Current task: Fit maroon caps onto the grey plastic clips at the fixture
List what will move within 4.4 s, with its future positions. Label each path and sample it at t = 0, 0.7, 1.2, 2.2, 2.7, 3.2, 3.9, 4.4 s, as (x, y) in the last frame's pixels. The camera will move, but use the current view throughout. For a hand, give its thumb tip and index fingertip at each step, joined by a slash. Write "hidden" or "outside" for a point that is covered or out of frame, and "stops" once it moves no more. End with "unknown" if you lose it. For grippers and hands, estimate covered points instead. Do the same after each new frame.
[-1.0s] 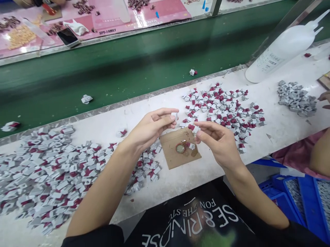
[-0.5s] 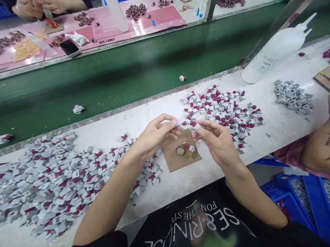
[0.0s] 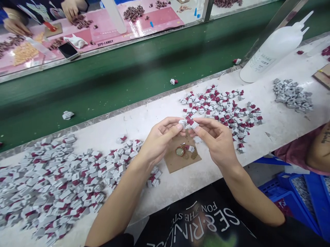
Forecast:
grey plastic clip: (183, 123) (178, 125) (141, 100) (147, 91) stops
grey clip with maroon cap: (192, 123) (183, 127) (140, 100) (147, 91) stops
grey clip with maroon cap: (174, 82) (174, 82) (153, 89) (206, 137) (206, 138) (189, 151) (184, 152) (201, 133)
grey plastic clip: hidden hidden hidden hidden (173, 101) (165, 130) (173, 134) (189, 131)
left hand: (187, 125)/(184, 122) (185, 130)/(183, 127) (148, 104)/(142, 103) (176, 104)/(182, 97) (172, 105)/(177, 101) (170, 132)/(168, 127) (175, 138)/(175, 131) (191, 135)/(189, 130)
right hand: (193, 126)/(193, 121) (182, 134)/(182, 129) (153, 89)/(148, 86) (206, 137)/(205, 133) (206, 139)/(207, 136) (190, 150)/(189, 149) (186, 151)/(184, 152) (206, 128)/(203, 130)

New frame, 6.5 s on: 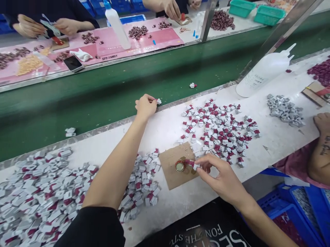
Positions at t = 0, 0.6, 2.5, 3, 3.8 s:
grey clip with maroon cap: (157, 102) (146, 105) hidden hidden hidden
grey plastic clip: (159, 102) (146, 105) hidden hidden hidden
left hand: (158, 105)/(155, 101) (176, 100)/(177, 93) (220, 167)/(218, 155) (187, 115)/(189, 115) (177, 106)/(182, 109)
right hand: (198, 167)/(195, 168) (199, 164)/(194, 158) (232, 129)/(232, 131) (218, 120)/(212, 117) unknown

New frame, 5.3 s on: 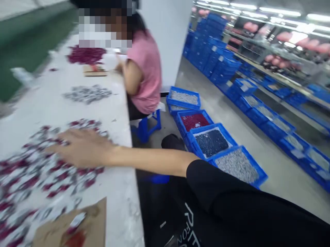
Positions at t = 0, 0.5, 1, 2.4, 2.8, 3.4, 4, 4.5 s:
handful of grey clips: hidden hidden hidden (246, 164) (235, 159) (166, 132) outside outside
right hand: (57, 155)/(46, 152) (217, 141)/(217, 141) unknown

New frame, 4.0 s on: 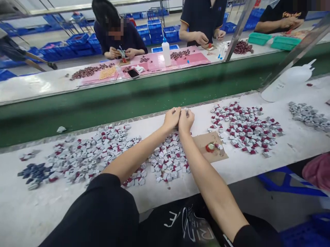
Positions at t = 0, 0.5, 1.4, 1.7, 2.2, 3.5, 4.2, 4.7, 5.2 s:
left hand: (180, 108)/(180, 114) (178, 116)/(180, 113) (201, 130)/(202, 118) unknown
right hand: (184, 111)/(180, 111) (187, 122)/(183, 112) (163, 154)/(171, 142) unknown

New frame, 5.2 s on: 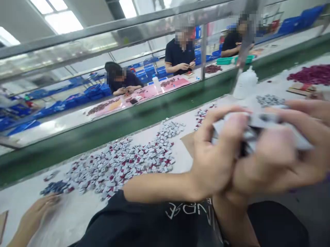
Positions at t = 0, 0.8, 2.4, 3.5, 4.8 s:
handful of grey clips: (258, 130) (181, 119) hidden hidden hidden
left hand: (242, 110)/(249, 123) (179, 116)/(179, 116) unknown
right hand: (256, 124)/(264, 115) (183, 116)/(182, 115) outside outside outside

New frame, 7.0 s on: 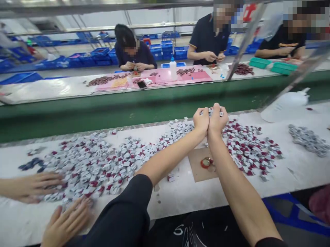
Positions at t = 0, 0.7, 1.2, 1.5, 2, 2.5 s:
handful of grey clips: (211, 113) (201, 120) (201, 121) (203, 124) (205, 125) (206, 128)
left hand: (207, 109)/(209, 112) (200, 117)/(202, 119) (197, 125)/(201, 121) (196, 127)/(201, 122) (203, 125)/(202, 121) (203, 120)/(205, 119)
right hand: (219, 100)/(213, 109) (203, 112)/(203, 118) (202, 120)/(199, 120) (206, 126)/(200, 123) (213, 126)/(203, 122) (221, 126)/(211, 121)

